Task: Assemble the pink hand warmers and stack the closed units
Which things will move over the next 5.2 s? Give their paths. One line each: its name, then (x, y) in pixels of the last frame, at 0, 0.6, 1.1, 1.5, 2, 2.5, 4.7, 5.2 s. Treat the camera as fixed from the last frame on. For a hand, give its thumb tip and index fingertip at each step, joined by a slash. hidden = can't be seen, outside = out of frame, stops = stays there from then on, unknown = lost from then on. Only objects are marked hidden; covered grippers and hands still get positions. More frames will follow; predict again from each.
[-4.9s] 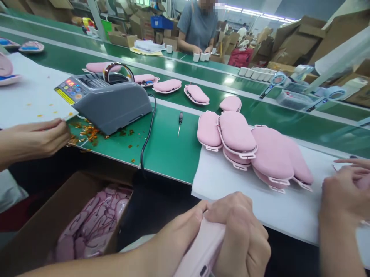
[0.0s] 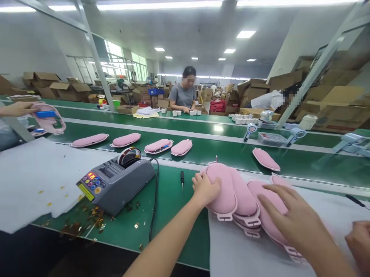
pink hand warmer: (221, 189) (226, 185) (226, 178) (220, 185) (229, 224) (224, 242) (206, 220) (203, 233)
small black-handled screwdriver: (182, 179) (185, 175) (298, 197) (265, 208) (255, 227) (245, 211) hidden (261, 241)
left hand: (220, 177)/(209, 174) (189, 178)/(185, 178) (241, 187)/(233, 187) (231, 180)/(213, 162) (236, 211)/(205, 185) (202, 199)/(207, 195) (189, 215)/(192, 205) (190, 218)/(190, 213)
right hand: (256, 192)/(253, 187) (213, 193)/(214, 186) (284, 192)/(271, 199) outside (292, 211)/(277, 202) (233, 209)/(229, 200) unknown

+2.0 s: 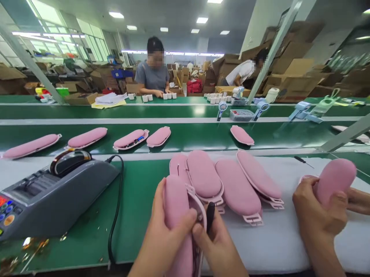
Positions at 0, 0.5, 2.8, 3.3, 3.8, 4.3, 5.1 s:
pink hand warmer: (180, 223) (177, 241) (165, 217) (165, 230) (153, 241) (150, 231) (150, 232)
small black-handled screwdriver: (210, 215) (203, 200) hidden (220, 221) stops
left hand: (189, 206)/(163, 181) (155, 200)/(169, 189) (148, 216)/(154, 202) (151, 218)/(155, 210) (132, 231)/(143, 221) (139, 218)/(143, 195) (143, 211)/(151, 190)
right hand: (244, 192)/(233, 183) (191, 200)/(193, 189) unknown

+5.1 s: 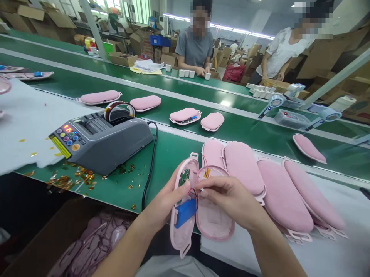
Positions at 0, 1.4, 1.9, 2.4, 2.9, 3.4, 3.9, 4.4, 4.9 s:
pink hand warmer: (198, 204) (200, 200) (206, 198) (202, 199) (200, 198) (200, 200) (199, 199) (202, 202) (202, 203)
right hand: (200, 193)/(192, 192) (199, 187)/(208, 195) (207, 156)/(213, 165) (201, 187)/(212, 195) (198, 183)/(202, 191) (203, 188)/(205, 193) (204, 186)/(205, 195) (203, 184)/(206, 193) (203, 184)/(203, 195)

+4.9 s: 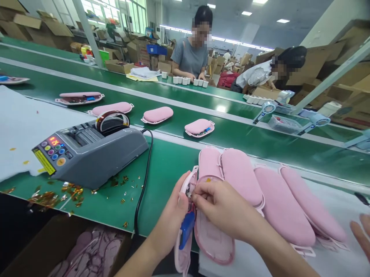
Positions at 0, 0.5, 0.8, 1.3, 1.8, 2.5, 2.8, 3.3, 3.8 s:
left hand: (183, 186)/(191, 172) (185, 188)/(192, 172) (189, 186)/(194, 177) (202, 205)/(194, 180) (188, 207)/(179, 178) (185, 209)/(197, 200) (189, 193)/(194, 197) (188, 198)/(195, 186) (190, 202)/(185, 178)
right hand: (200, 198)/(200, 209) (200, 197)/(198, 208) (229, 217)/(235, 194) (216, 240)/(222, 211) (218, 243)/(220, 211) (208, 248)/(212, 213) (212, 246)/(214, 214) (212, 235)/(213, 214) (200, 241)/(205, 225)

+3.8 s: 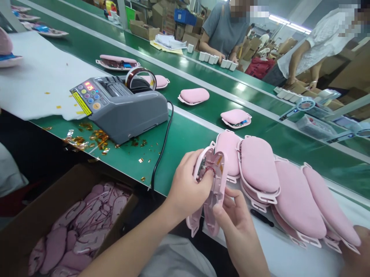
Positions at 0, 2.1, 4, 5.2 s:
pink hand warmer: (208, 189) (208, 234) (235, 110) (235, 110)
pink hand warmer: (236, 118) (236, 118) (254, 115) hidden
pink hand warmer: (194, 96) (194, 96) (215, 91) (191, 135)
left hand: (209, 170)/(207, 149) (265, 219)/(252, 207) (215, 103)/(207, 91) (193, 148)/(184, 130)
right hand: (216, 202)/(219, 194) (255, 175)/(233, 199) (253, 96)/(251, 99) unknown

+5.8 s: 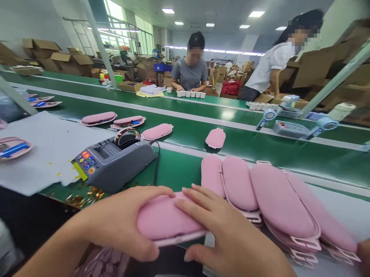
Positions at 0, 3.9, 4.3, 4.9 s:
pink hand warmer: (172, 218) hidden (198, 233) (199, 221)

